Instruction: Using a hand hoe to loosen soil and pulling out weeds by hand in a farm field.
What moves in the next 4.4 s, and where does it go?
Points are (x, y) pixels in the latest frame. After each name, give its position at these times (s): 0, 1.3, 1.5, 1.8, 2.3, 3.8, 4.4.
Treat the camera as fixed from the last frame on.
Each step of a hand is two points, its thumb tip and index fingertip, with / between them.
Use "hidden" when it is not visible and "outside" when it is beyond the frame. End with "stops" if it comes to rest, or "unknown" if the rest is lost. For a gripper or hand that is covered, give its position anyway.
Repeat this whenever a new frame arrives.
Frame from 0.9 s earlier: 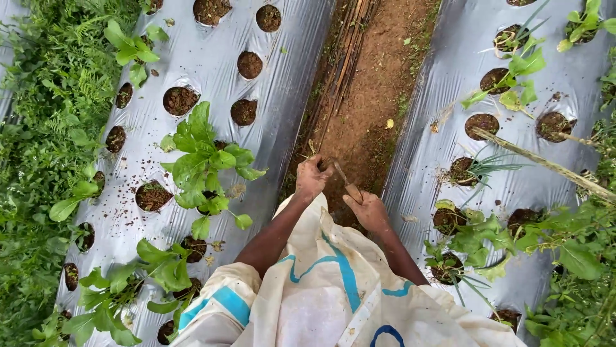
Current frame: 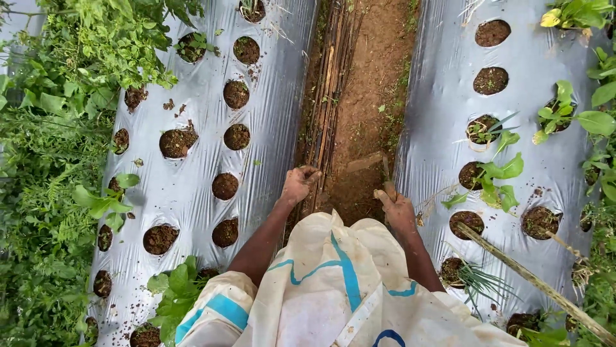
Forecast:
small hand hoe with wooden handle: (387, 178) outside outside outside outside outside outside
left hand: (319, 174)/(320, 174) (313, 87)/(309, 87) (326, 44)/(318, 45) outside outside outside outside
right hand: (378, 194)/(385, 210) (446, 8)/(449, 25) outside (452, 9)/(455, 18) outside outside outside

